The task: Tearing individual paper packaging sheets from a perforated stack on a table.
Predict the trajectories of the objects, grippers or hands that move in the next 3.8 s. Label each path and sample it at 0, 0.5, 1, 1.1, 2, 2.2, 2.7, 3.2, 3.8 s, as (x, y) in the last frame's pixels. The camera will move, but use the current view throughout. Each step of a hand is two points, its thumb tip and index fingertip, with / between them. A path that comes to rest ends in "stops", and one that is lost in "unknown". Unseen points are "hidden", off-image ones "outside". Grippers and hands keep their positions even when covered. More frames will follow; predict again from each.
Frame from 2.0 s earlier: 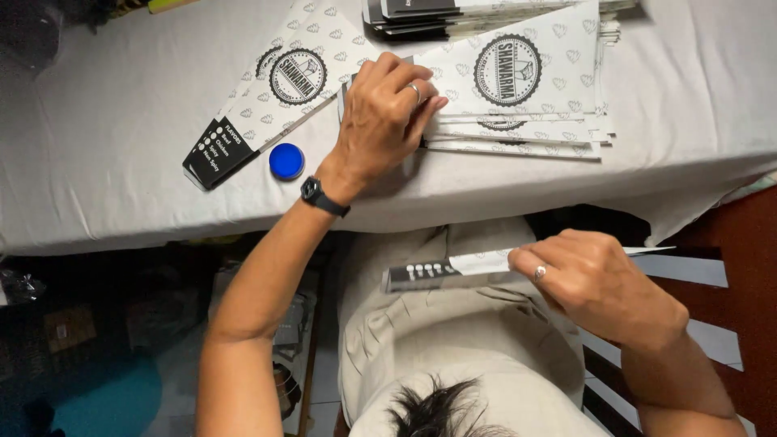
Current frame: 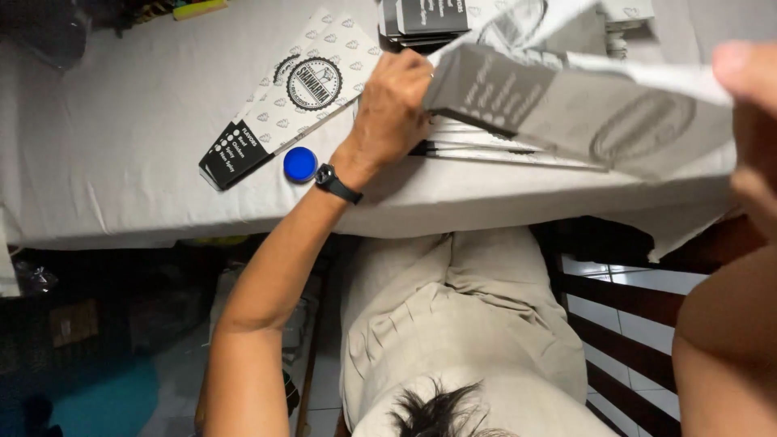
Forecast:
stack of shawarma wrappers: (492, 146) (492, 146) (484, 116) (484, 115) (499, 118) (499, 118) (499, 118) (494, 121) (501, 123)
printed shawarma wrapper: (577, 103) (491, 79) (484, 106) (483, 108) (499, 112) (499, 112) (499, 112) (494, 120) (500, 122)
left hand: (439, 85)/(441, 77) (317, 99)/(343, 98) (447, 163)/(439, 68) (446, 160)/(444, 83) (487, 171)/(482, 53) (477, 132)/(471, 78) (454, 140)/(444, 88) (454, 172)/(471, 81) (460, 160)/(452, 113)

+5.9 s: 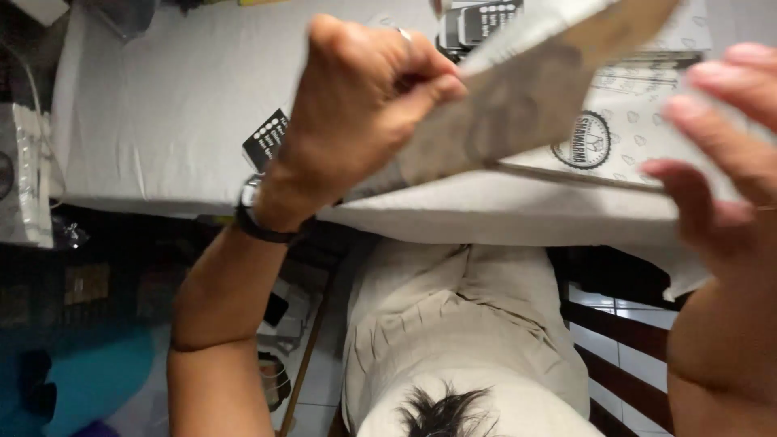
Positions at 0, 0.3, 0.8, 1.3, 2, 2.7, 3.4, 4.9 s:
bundle of folded shawarma wrappers: (510, 109) (551, 191) (579, 348) (572, 271) (560, 235) (576, 277) (561, 262) (551, 213)
printed shawarma wrapper: hidden hidden (589, 99) (555, 117) (551, 117) hidden hidden hidden
printed shawarma wrapper: hidden hidden hidden hidden hidden (587, 152) (580, 114) (561, 107)
left hand: (473, 84)/(463, 79) (548, 163)/(536, 153) (569, 32)/(557, 32) (556, 143)/(539, 127) (536, 219)/(528, 216) (542, 91)/(539, 104) (542, 142)/(527, 121) (451, 213)/(468, 168)
right hand: (660, 170)/(680, 110) (557, 172)/(590, 131) (629, 375)/(635, 387) (631, 271)/(625, 294) (586, 220)/(596, 199) (607, 336)/(600, 317) (609, 270)/(592, 275) (613, 213)/(623, 198)

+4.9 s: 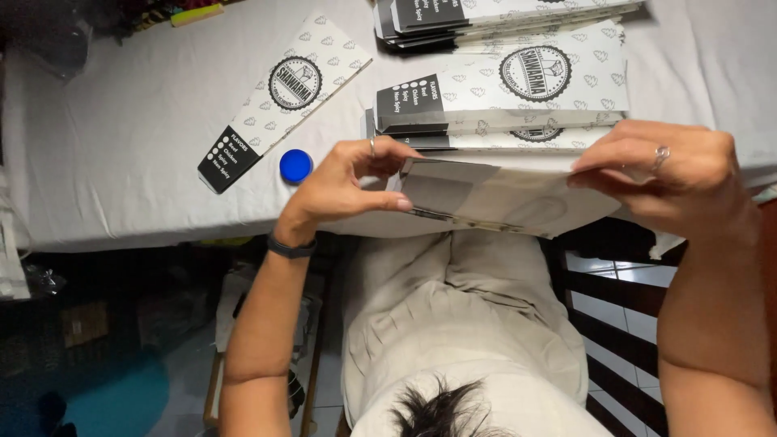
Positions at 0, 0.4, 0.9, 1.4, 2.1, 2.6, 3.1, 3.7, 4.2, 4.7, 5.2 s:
bundle of folded shawarma wrappers: (504, 194) (481, 179) (467, 180) (215, 148) (279, 123) (335, 108) (500, 40) (496, 33) (508, 47) (536, 90) (513, 139)
printed shawarma wrapper: hidden hidden hidden (522, 70) (510, 95) (523, 104) (523, 105) (524, 107) (492, 115) stops
left hand: (410, 207)/(421, 159) (372, 167)/(378, 153) (332, 184)/(347, 173) (96, 243)/(109, 223) (162, 207)/(174, 181) (212, 186)/(232, 157) (354, 91)/(379, 88) (390, 77)/(413, 72) (402, 79)/(422, 80) (391, 125)/(396, 108) (370, 160)/(382, 150)
right hand: (569, 185)/(576, 169) (628, 140)/(724, 48) (575, 129)/(603, 115) (632, 44)/(649, 42) (421, 125)/(407, 77) (434, 148)/(406, 118) (464, 182)/(525, 169) (451, 163)/(496, 170) (566, 122)/(588, 63) (705, 44)/outside (640, 84)/(674, 75)

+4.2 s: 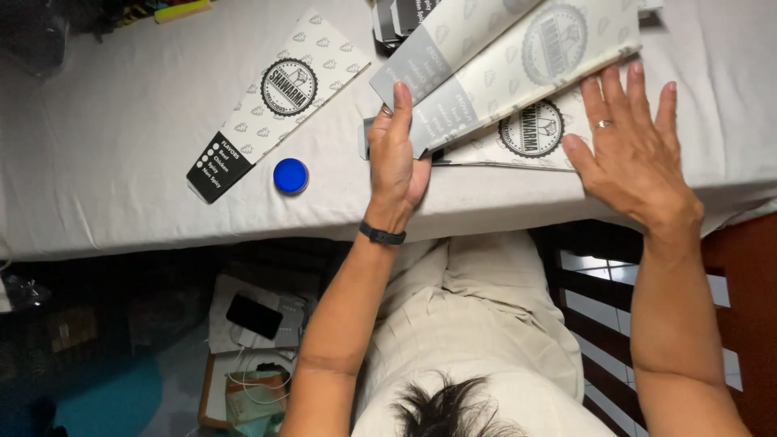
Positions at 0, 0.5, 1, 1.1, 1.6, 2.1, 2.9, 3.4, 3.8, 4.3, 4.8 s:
bundle of folded shawarma wrappers: (510, 55) (539, 103) (514, 150) (512, 151) (505, 149) (517, 191) (526, 221) (508, 205) (524, 277) (536, 309) (539, 255)
printed shawarma wrapper: hidden hidden hidden hidden hidden hidden hidden hidden (521, 140) (514, 113) (515, 117)
left hand: (399, 87)/(420, 87) (388, 136)/(394, 118) (366, 170)/(378, 159) (364, 172)/(379, 156) (359, 174)/(366, 158) (397, 181)/(390, 175) (477, 186)/(472, 177) (475, 193)/(462, 183) (459, 89)/(450, 84) (435, 97)/(440, 98) (462, 141)/(459, 129)
right hand: (568, 133)/(590, 71) (715, 60)/(747, 2) (644, 95)/(679, 87) (641, 97)/(675, 90) (628, 87)/(668, 66) (576, 150)/(676, 80) (515, 179)/(519, 172) (493, 199)/(516, 157) (522, 321)/(530, 306) (553, 298)/(555, 317) (540, 231)/(503, 157)

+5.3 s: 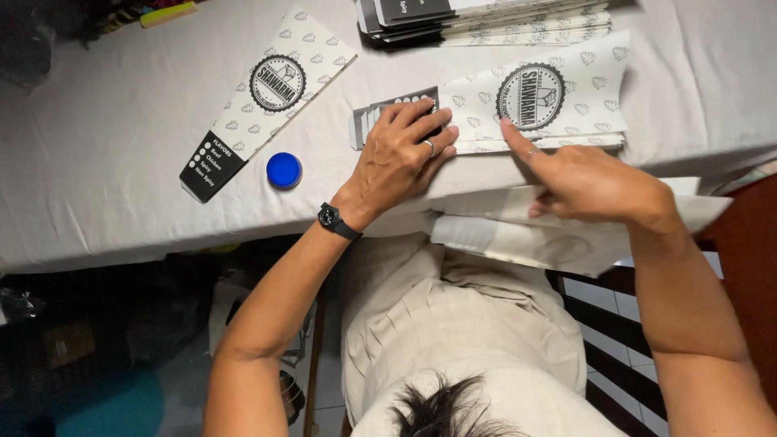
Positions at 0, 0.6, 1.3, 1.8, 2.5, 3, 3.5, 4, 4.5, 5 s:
bundle of folded shawarma wrappers: (552, 231) (565, 266) (520, 214) (504, 201) (560, 278) (561, 250) (559, 231) (650, 248) (545, 253) (512, 177)
printed shawarma wrapper: hidden hidden hidden hidden (516, 85) (512, 90) (510, 100) (504, 97) stops
left hand: (455, 145)/(452, 132) (528, 219)/(498, 197) (496, 184)/(491, 178) (491, 176)/(474, 170) (469, 68)/(456, 75) (475, 124)/(466, 93) (446, 134)/(455, 92) (465, 145)/(472, 101) (508, 230)/(478, 225) (467, 148)/(444, 157)
right hand: (540, 216)/(501, 125) (566, 237)/(514, 156) (536, 171)/(529, 162) (516, 166)/(532, 166) (597, 261)/(584, 270) (635, 264)/(612, 258) (541, 210)/(502, 129) (668, 215)/(666, 124) (582, 214)/(554, 213) (507, 160)/(548, 103)

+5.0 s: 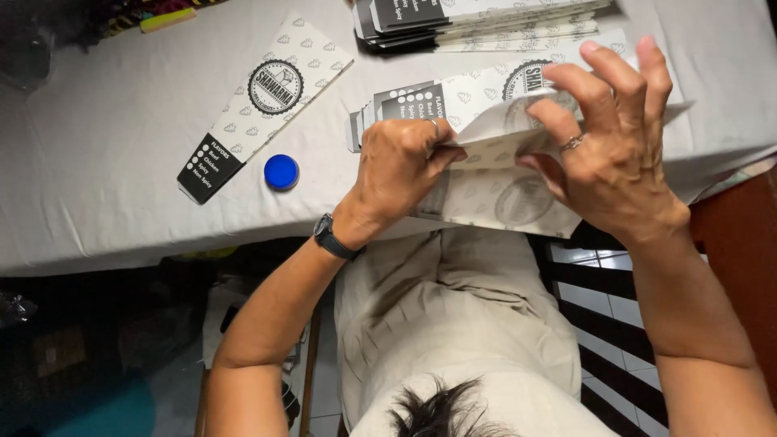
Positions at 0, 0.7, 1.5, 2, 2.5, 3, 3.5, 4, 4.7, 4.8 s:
bundle of folded shawarma wrappers: (510, 176) (582, 261) (566, 239) (621, 250) (568, 261) (509, 220) (508, 222) (540, 262) (523, 229) (528, 221)
printed shawarma wrapper: hidden hidden hidden hidden hidden hidden hidden (503, 122) (505, 82) (499, 80)
left hand: (466, 148)/(443, 157) (403, 85)/(441, 70) (441, 134)/(436, 91) (405, 155)/(440, 107) (532, 255)/(516, 210) (489, 208)/(481, 206) (492, 223)/(470, 218) (435, 56)/(438, 59) (464, 113)/(439, 96) (469, 126)/(441, 94)
right hand: (505, 158)/(544, 103) (674, 250)/(646, 238) (568, 224)/(541, 136) (640, 227)/(629, 134) (580, 244)/(580, 222) (533, 210)/(529, 192) (520, 218)/(530, 191) (606, 321)/(603, 312) (546, 212)/(524, 144) (535, 214)/(508, 134)

